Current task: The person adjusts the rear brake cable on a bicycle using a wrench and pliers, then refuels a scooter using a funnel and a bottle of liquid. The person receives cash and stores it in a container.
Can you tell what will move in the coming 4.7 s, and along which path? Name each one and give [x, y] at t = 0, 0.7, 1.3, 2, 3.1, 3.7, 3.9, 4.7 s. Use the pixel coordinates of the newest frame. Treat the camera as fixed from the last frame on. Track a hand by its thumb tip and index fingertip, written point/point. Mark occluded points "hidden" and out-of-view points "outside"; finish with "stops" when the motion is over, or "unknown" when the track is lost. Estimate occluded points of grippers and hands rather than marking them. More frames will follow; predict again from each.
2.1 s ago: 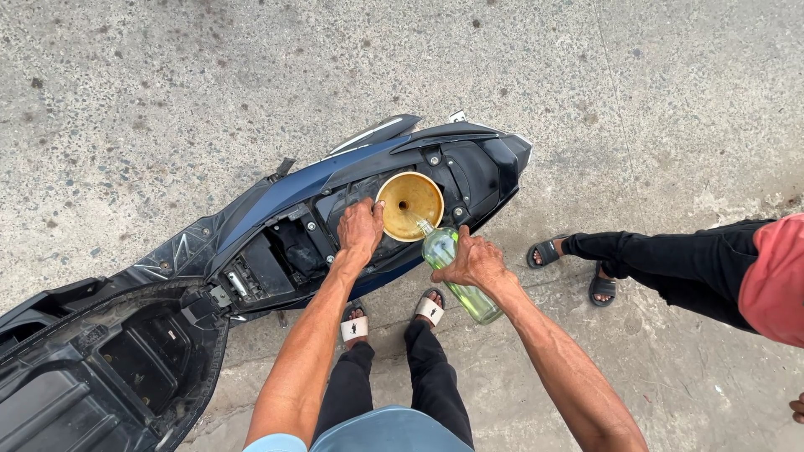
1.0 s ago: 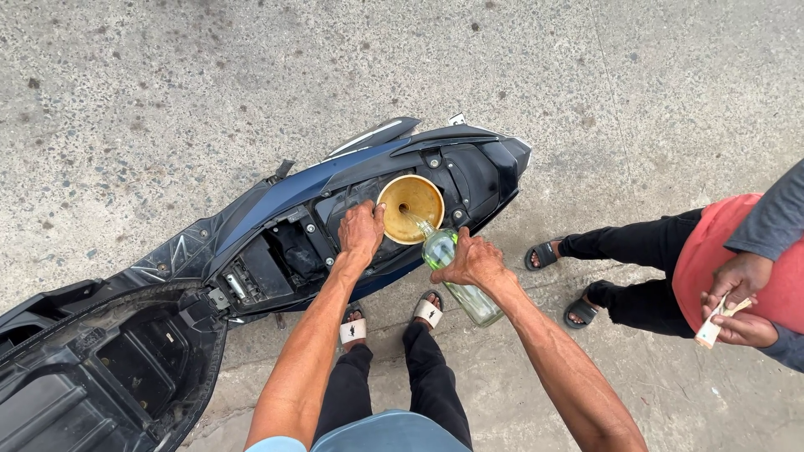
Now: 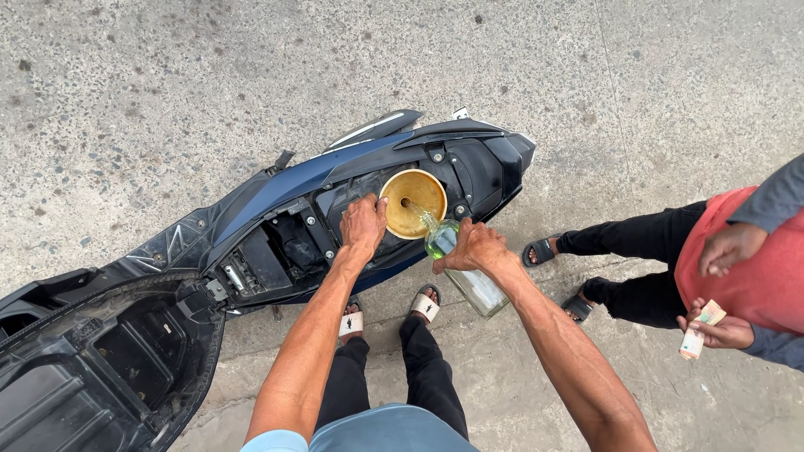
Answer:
clear glass bottle: [466, 269] [470, 265] [463, 250] [459, 240] [454, 256] [428, 283] [426, 295] [388, 290]
brown bottle stopper: hidden hidden hidden hidden hidden [383, 219] [383, 228] [351, 236]
left hand: [389, 195]/[379, 206] [388, 193]/[378, 203] [384, 193]/[376, 202] [379, 192]/[372, 197] [372, 191]/[365, 201] [372, 194]/[386, 205] [373, 205]/[385, 214] [400, 285]/[367, 252]
right hand: [436, 274]/[466, 231] [436, 267]/[462, 240] [429, 257]/[448, 230] [430, 252]/[448, 227] [424, 260]/[447, 226] [406, 295]/[428, 246] [404, 303]/[425, 253] [373, 305]/[395, 254]

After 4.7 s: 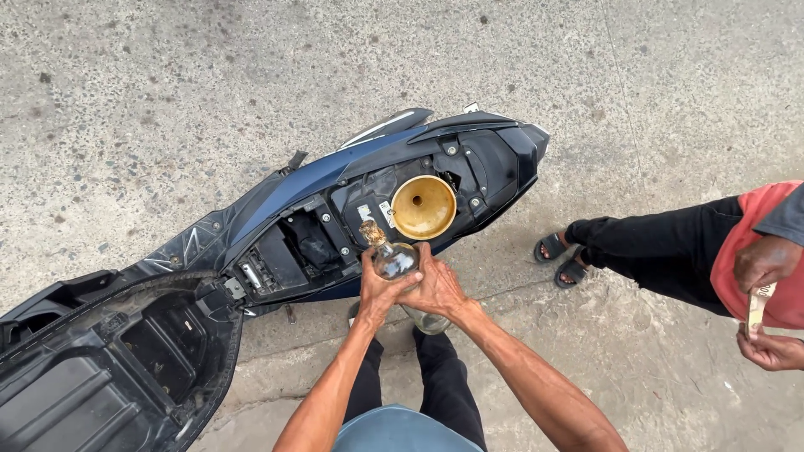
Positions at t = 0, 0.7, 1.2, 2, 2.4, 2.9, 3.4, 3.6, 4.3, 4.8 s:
clear glass bottle: [407, 281] [398, 293] [421, 304] [507, 421] outside outside outside outside outside hidden
yellow funnel: [423, 207] [423, 206] [426, 231] [487, 337] [465, 420] outside outside outside outside hidden
banknotes: [759, 309] [759, 309] [759, 309] [718, 428] outside outside outside hidden hidden hidden
brown bottle stopper: [369, 229] [412, 255] [450, 276] [515, 383] outside outside outside outside outside hidden
left hand: [420, 275]/[385, 244] [419, 311]/[392, 245] [434, 330]/[420, 255] [528, 444]/[497, 384] outside outside outside outside outside unknown
right hand: [393, 296]/[413, 246] [448, 216]/[451, 217] [459, 242]/[461, 246] [635, 329]/[629, 318] [610, 449]/[594, 430] outside outside outside unknown

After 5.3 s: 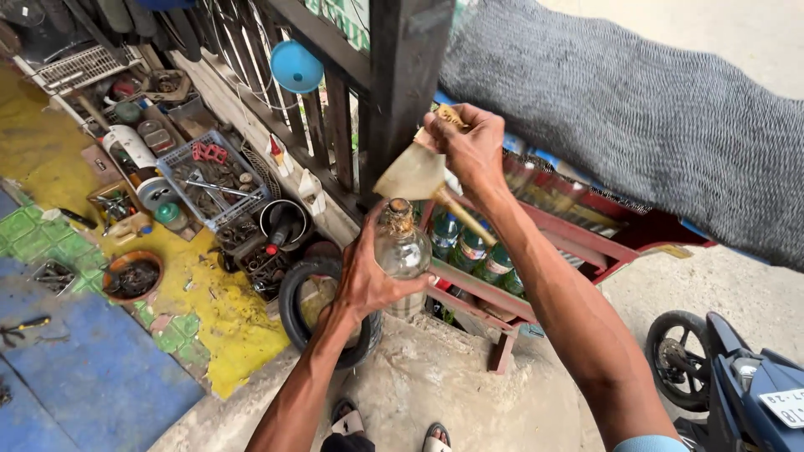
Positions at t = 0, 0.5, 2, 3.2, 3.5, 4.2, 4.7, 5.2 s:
yellow funnel: [416, 177] [416, 172] [404, 218] [404, 218] hidden hidden hidden hidden
banknotes: [442, 123] [436, 103] [636, 415] [391, 319] [136, 363] outside outside outside
brown bottle stopper: [398, 207] [418, 212] hidden hidden hidden hidden hidden hidden
left hand: [425, 279]/[384, 198] [439, 292]/[404, 208] [616, 234]/[608, 202] [385, 315]/[401, 312] [140, 375]/[159, 365] outside outside outside
right hand: [430, 119]/[431, 126] [427, 93]/[427, 101] [655, 410]/[634, 406] [398, 318]/[397, 307] [146, 350]/[148, 348] outside outside outside

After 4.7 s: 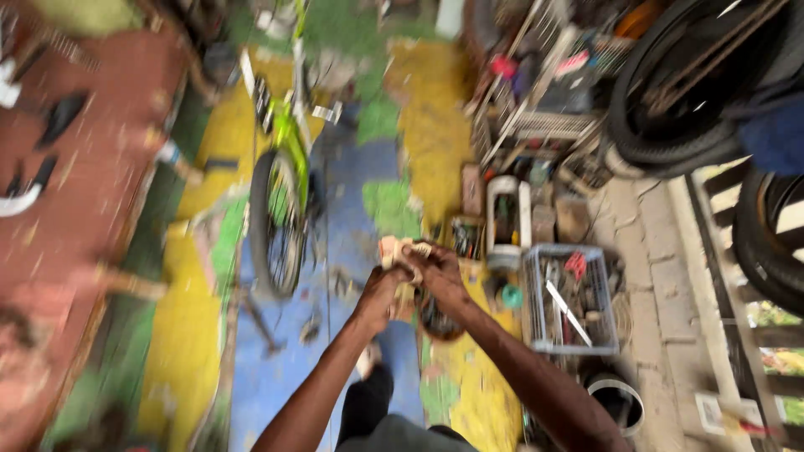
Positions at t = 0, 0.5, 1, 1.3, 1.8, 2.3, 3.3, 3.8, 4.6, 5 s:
banknotes: [400, 261] [450, 145] [482, 50] [512, 2] outside outside outside outside stops
left hand: [406, 271]/[413, 271] [459, 139]/[464, 138] [487, 54]/[490, 54] outside/[521, 2] outside outside outside outside stops
right hand: [407, 248]/[407, 251] [455, 132]/[453, 134] [488, 53]/[484, 53] outside outside outside outside outside outside outside

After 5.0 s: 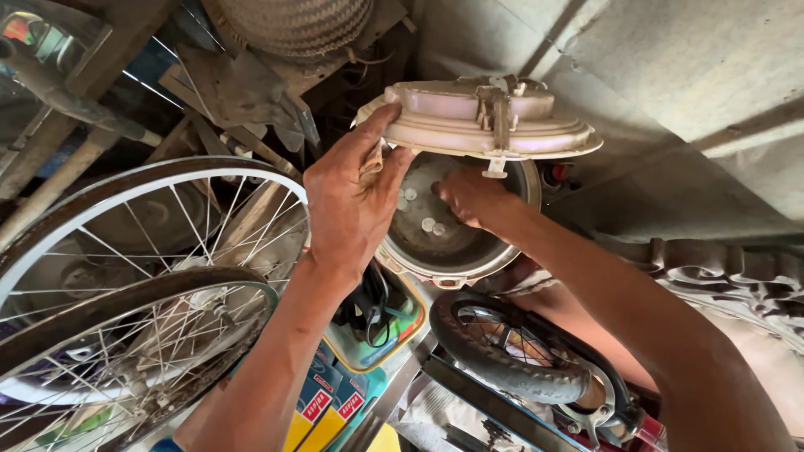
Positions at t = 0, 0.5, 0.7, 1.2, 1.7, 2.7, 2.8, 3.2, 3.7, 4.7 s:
banknotes: [372, 162] [374, 160] [374, 164] [375, 162] [375, 162] [375, 155] [373, 157] [372, 154] [374, 159] [393, 345]
round beige container lid: [484, 121] [482, 119] [483, 120] [487, 117] [487, 116] [491, 116] [491, 117] [488, 115] [485, 114] [412, 184]
silver coins: [431, 223] [421, 211] [426, 193] [434, 212] [431, 198] [418, 189] [429, 182] [447, 173] [420, 194] [513, 431]
left hand: [408, 145]/[390, 103] [410, 149]/[392, 105] [410, 151]/[392, 106] [411, 149]/[392, 106] [411, 150]/[393, 106] [411, 143]/[393, 100] [411, 143]/[392, 101] [409, 143]/[389, 100] [410, 146]/[391, 102] [436, 356]/[420, 336]
right hand: [453, 201]/[445, 198] [434, 230]/[429, 219] [438, 212]/[431, 200] [468, 201]/[454, 183] [441, 209]/[433, 196] [420, 196]/[418, 183] [423, 193]/[421, 179] [444, 164]/[445, 166] [430, 211]/[422, 206] [509, 402]/[499, 408]

